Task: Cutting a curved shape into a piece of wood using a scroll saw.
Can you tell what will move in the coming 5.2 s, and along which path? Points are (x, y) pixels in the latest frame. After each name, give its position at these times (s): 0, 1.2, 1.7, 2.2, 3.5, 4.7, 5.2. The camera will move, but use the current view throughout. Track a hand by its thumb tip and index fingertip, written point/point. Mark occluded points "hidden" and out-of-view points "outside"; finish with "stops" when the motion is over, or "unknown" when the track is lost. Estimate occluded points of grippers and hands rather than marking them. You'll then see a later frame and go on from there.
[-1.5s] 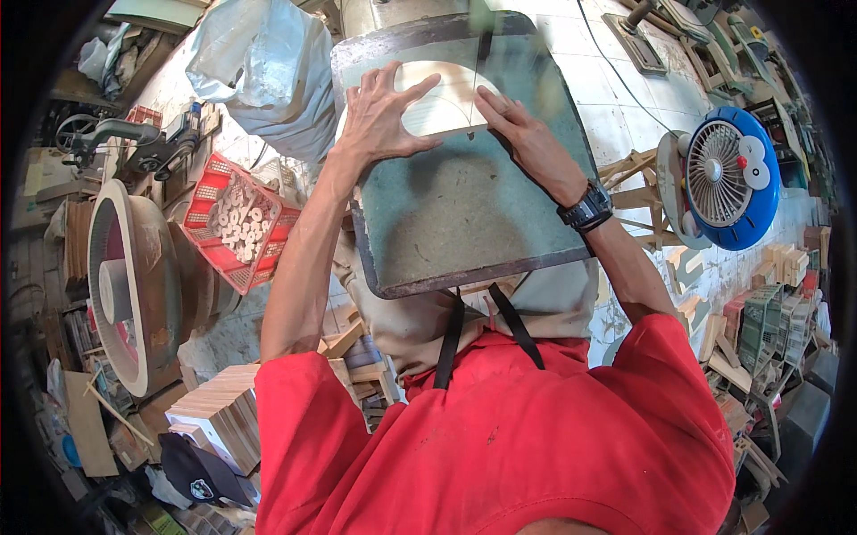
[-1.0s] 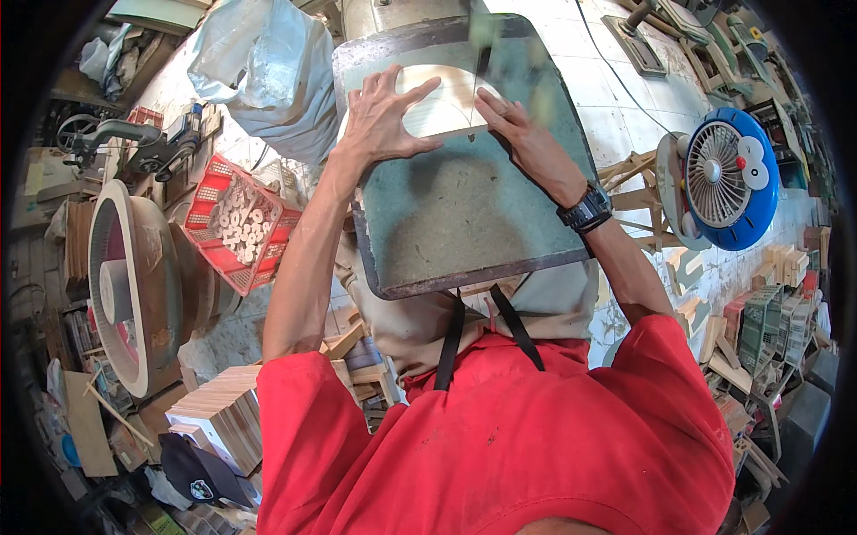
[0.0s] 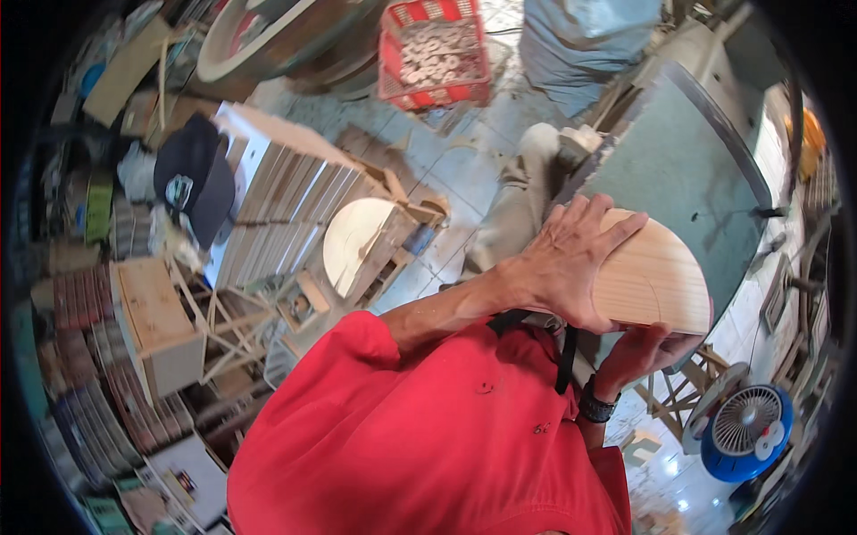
semicircular wood piece: (640, 274) (362, 227) (357, 238) (361, 227) stops
rectangular wooden board with a dark knot: hidden hidden (635, 422) (574, 379) (678, 318) (677, 309) (684, 305)
left hand: (601, 315)/(636, 214) (369, 262)/(328, 224) (397, 223)/(355, 184) (526, 146)/(521, 143) (627, 247)/(639, 198) (636, 310)/(668, 253) (631, 288)/(663, 246)
right hand: (664, 323)/(704, 295) (461, 286)/(461, 247) (557, 371)/(553, 348) (572, 358)/(564, 384) (642, 369)/(684, 338) (636, 350)/(692, 301) (635, 359)/(710, 308)

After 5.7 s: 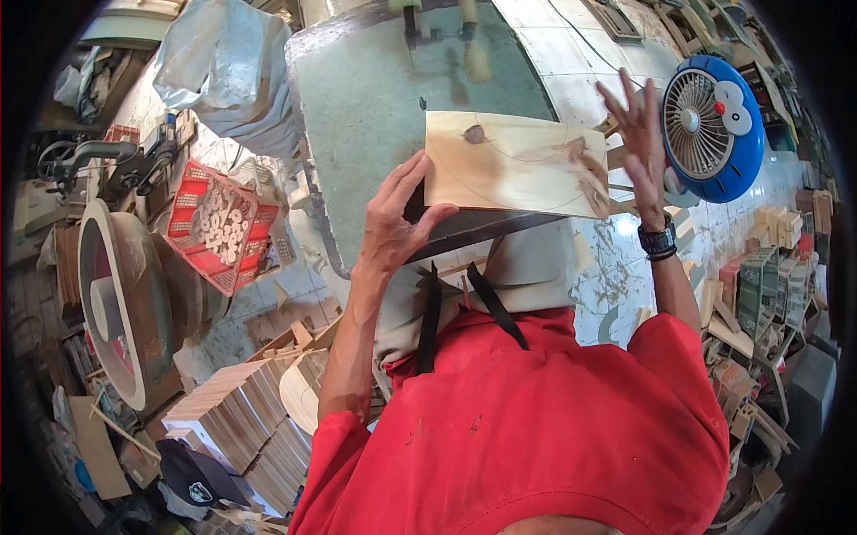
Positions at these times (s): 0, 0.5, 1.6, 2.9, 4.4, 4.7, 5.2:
rectangular wooden board with a dark knot: (517, 163) (501, 159) (498, 130) (496, 124) (495, 117) stops
left hand: (453, 209)/(427, 157) (453, 205)/(430, 151) (450, 176)/(427, 128) (449, 172)/(428, 122) (450, 167)/(430, 120) stops
right hand: (624, 170)/(641, 79) (539, 231)/(512, 148) (548, 179)/(506, 121) (544, 173)/(503, 122) unknown

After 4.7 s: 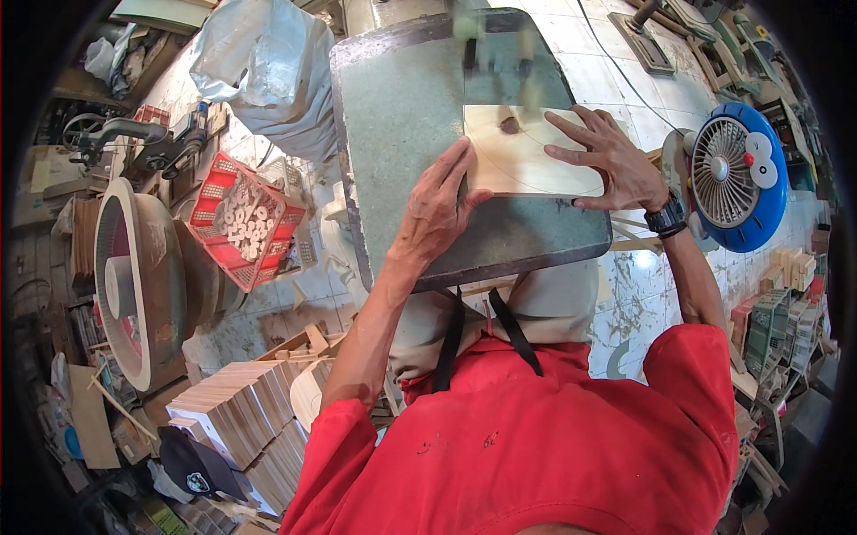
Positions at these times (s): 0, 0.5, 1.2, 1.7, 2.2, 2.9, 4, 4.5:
left hand: (487, 192)/(473, 149) (487, 191)/(473, 146) (485, 189)/(471, 144) (486, 187)/(471, 142) (483, 184)/(470, 141) (477, 181)/(468, 139) (472, 177)/(466, 133) (470, 175)/(466, 130)

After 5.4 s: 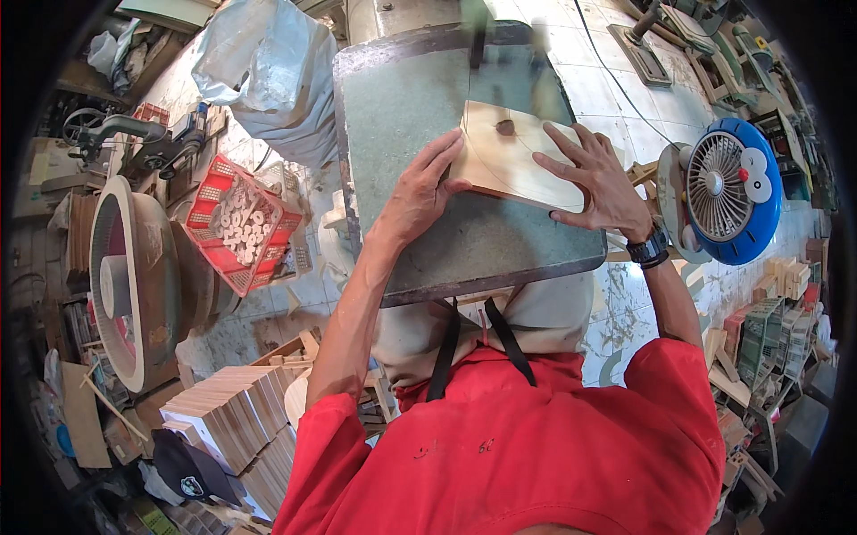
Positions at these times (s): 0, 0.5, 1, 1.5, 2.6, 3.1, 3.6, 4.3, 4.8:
left hand: (464, 182)/(464, 139) (461, 179)/(464, 136) (458, 177)/(462, 133) (452, 173)/(461, 131) (439, 165)/(462, 125) (440, 163)/(461, 124) (443, 162)/(460, 122) (455, 171)/(445, 139) unknown

